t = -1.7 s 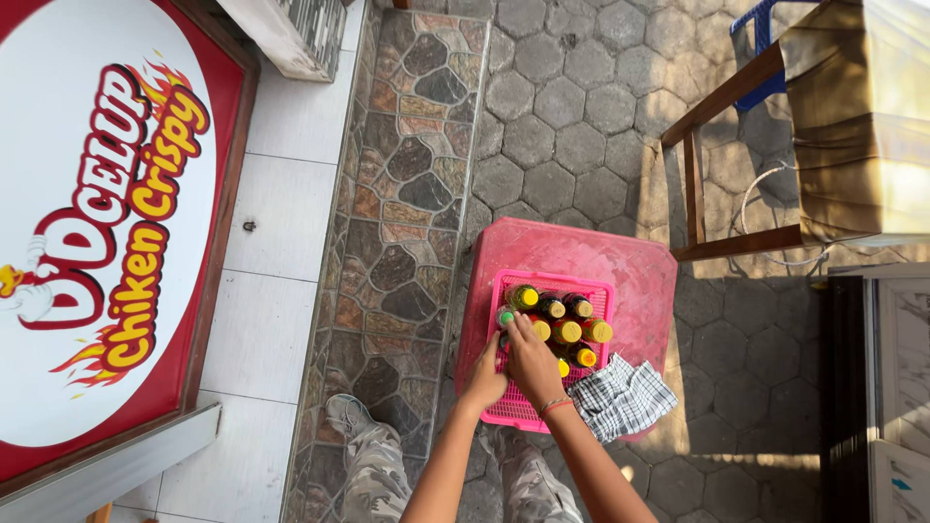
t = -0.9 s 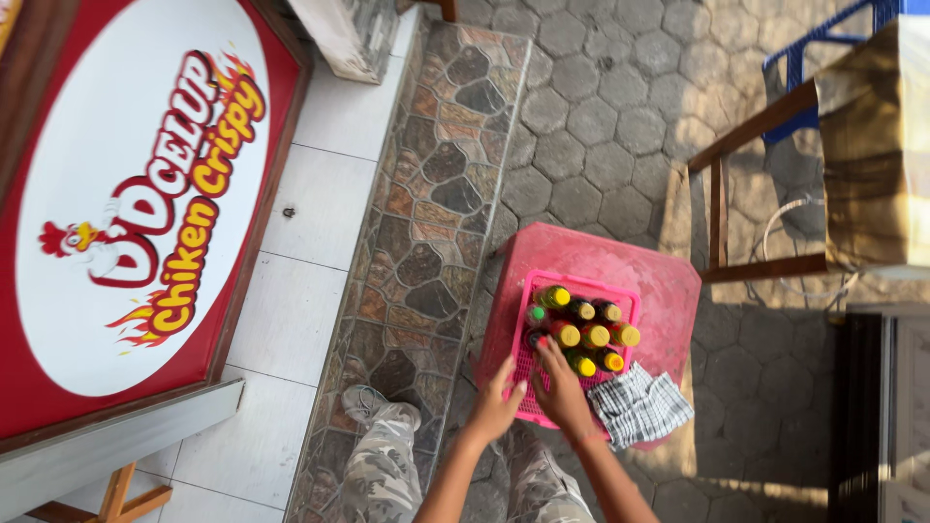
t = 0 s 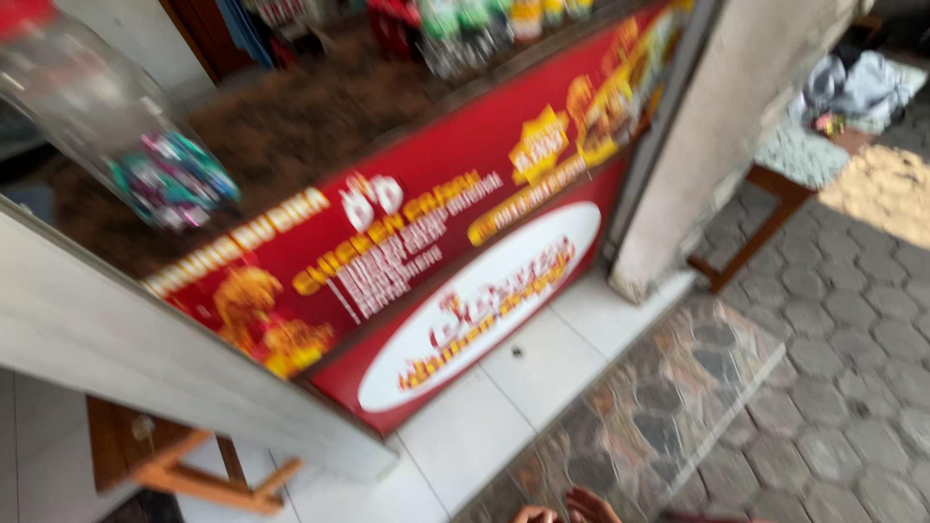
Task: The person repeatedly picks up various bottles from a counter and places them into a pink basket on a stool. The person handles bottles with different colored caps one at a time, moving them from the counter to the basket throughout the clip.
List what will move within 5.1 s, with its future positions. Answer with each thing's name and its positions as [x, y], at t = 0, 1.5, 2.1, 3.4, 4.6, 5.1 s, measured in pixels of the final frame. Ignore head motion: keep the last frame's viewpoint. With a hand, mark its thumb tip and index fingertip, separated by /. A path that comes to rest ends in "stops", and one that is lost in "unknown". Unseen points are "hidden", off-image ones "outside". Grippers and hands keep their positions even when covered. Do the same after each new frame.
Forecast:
clear Sprite bottle with green cap: hidden outside [455, 14] outside outside outside
left hand: [552, 503]/[549, 503] [451, 45]/[416, 11] [473, 57]/[424, 25] outside outside outside
right hand: [563, 493]/[566, 474] [455, 0]/outside outside outside outside outside

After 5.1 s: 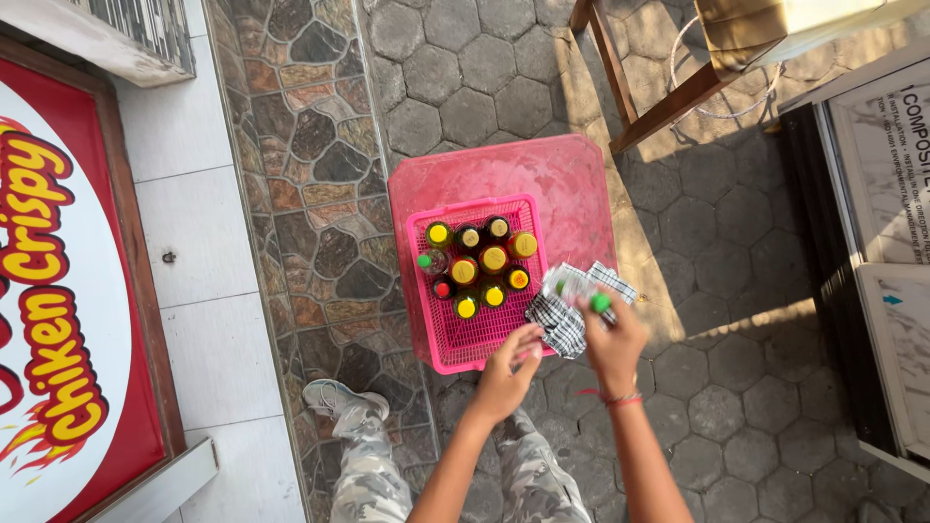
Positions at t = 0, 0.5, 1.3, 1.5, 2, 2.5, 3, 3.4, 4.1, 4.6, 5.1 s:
clear Sprite bottle with green cap: [578, 292] [514, 204] [516, 223] [517, 224] [538, 221] stops
left hand: [538, 353]/[534, 327] [551, 282]/[545, 260] [536, 277]/[518, 248] [536, 281]/[517, 251] [468, 342]/[453, 309] [202, 478]/[217, 493] outside outside unknown
right hand: [583, 303]/[598, 286] [515, 206]/[519, 182] [526, 221]/[517, 202] [527, 222]/[517, 203] [541, 331]/[550, 310] [323, 444]/[310, 416] [108, 451]/[103, 421] outside unknown

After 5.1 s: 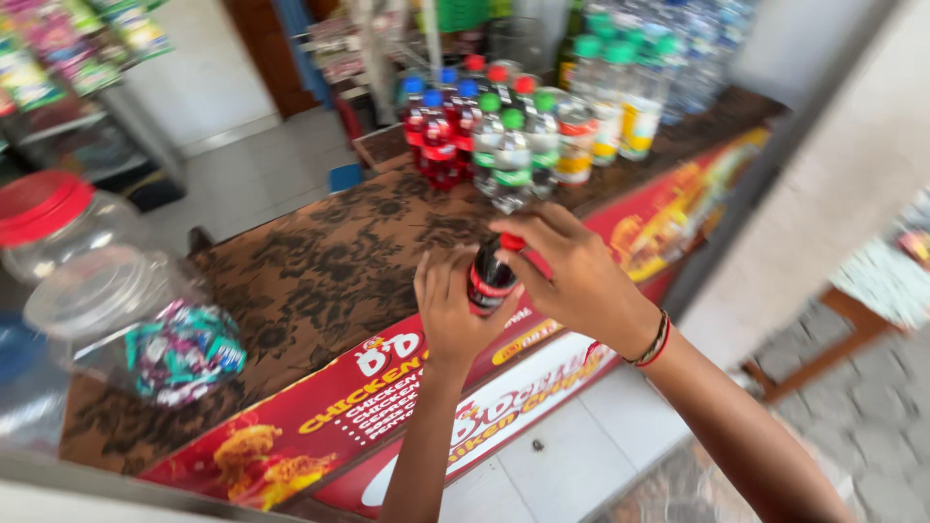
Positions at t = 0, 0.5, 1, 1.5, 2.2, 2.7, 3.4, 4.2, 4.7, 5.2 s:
cola bottle with red cap: [493, 273] outside outside outside outside outside outside outside stops
left hand: [519, 288]/[476, 251] outside/[557, 515] outside outside outside outside outside outside outside [504, 494]/[498, 446]
right hand: [501, 259]/[495, 224] outside outside outside outside outside outside outside outside [569, 519]/[581, 489]

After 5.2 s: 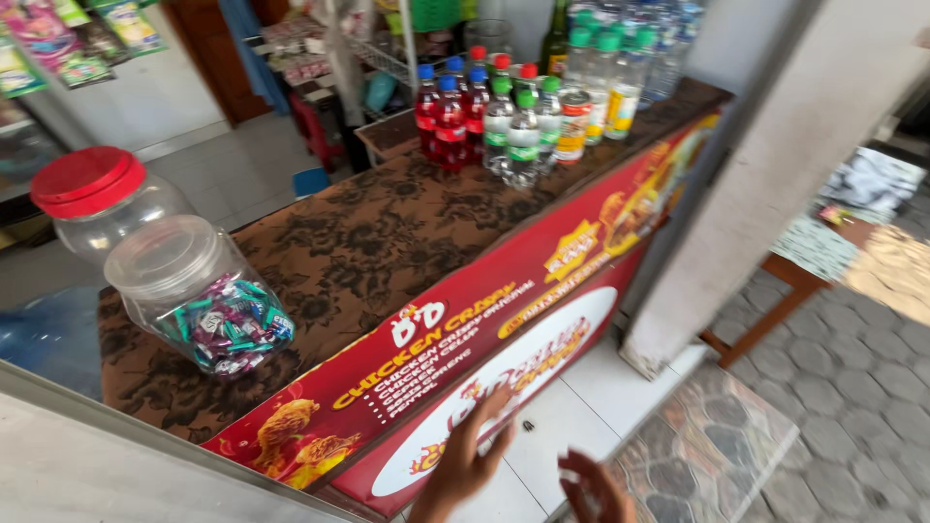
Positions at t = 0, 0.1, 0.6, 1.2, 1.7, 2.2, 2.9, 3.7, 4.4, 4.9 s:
red Fanta bottle with blue cap: [450, 126] [450, 126] [450, 126] [459, 131] [504, 191] [663, 493] outside outside outside outside
left hand: [514, 426]/[505, 386] [509, 353]/[501, 315] [459, 141]/[443, 124] [455, 170]/[430, 153] [524, 241]/[482, 203] outside/[646, 460] outside outside outside outside
right hand: [567, 467]/[576, 439] [569, 424]/[573, 396] [482, 115]/[475, 100] [444, 116]/[439, 101] [505, 140]/[505, 115] outside/[705, 463] outside outside outside outside

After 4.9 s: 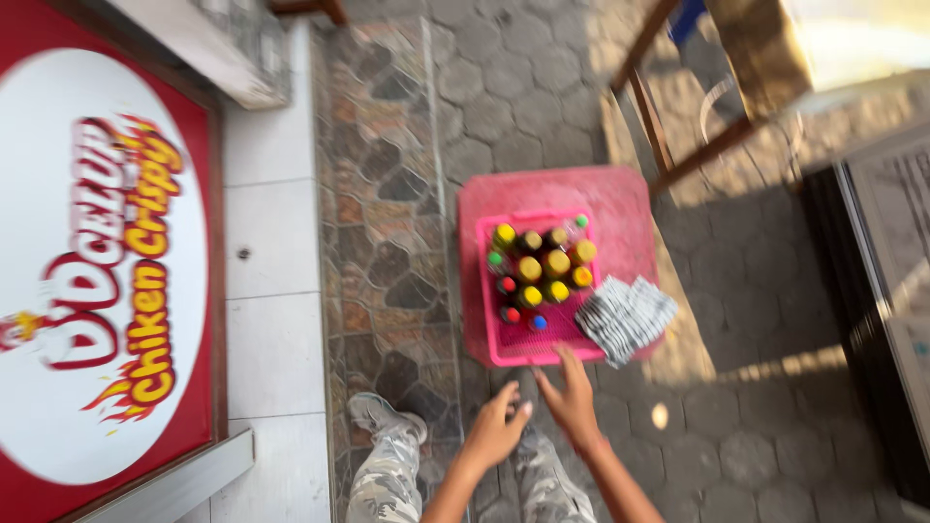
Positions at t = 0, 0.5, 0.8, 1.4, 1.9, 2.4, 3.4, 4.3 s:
left hand: [528, 408]/[515, 382] [379, 425]/[366, 394] [107, 494]/[109, 446] outside unknown
right hand: [539, 376]/[556, 349] [386, 413]/[384, 376] [184, 439]/[163, 396] outside unknown

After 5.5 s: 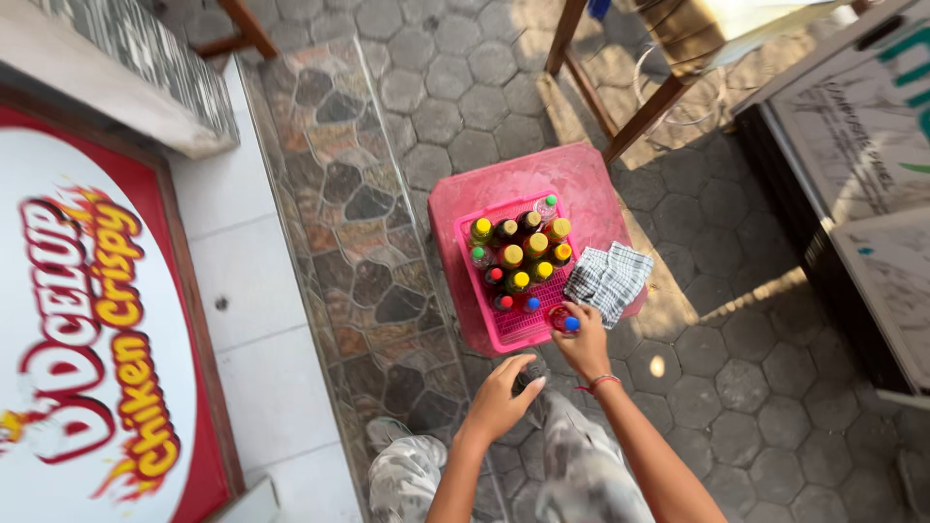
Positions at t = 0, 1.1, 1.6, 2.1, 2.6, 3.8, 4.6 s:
red Fanta bottle with blue cap: [564, 320] [556, 276] [547, 293] hidden hidden hidden hidden
left hand: [541, 380]/[532, 353] [574, 328]/[562, 316] [490, 377]/[476, 361] outside/[216, 500] outside outside outside
right hand: [554, 330]/[566, 301] [553, 293]/[565, 262] [517, 339]/[535, 298] [261, 467]/[233, 438] outside outside outside

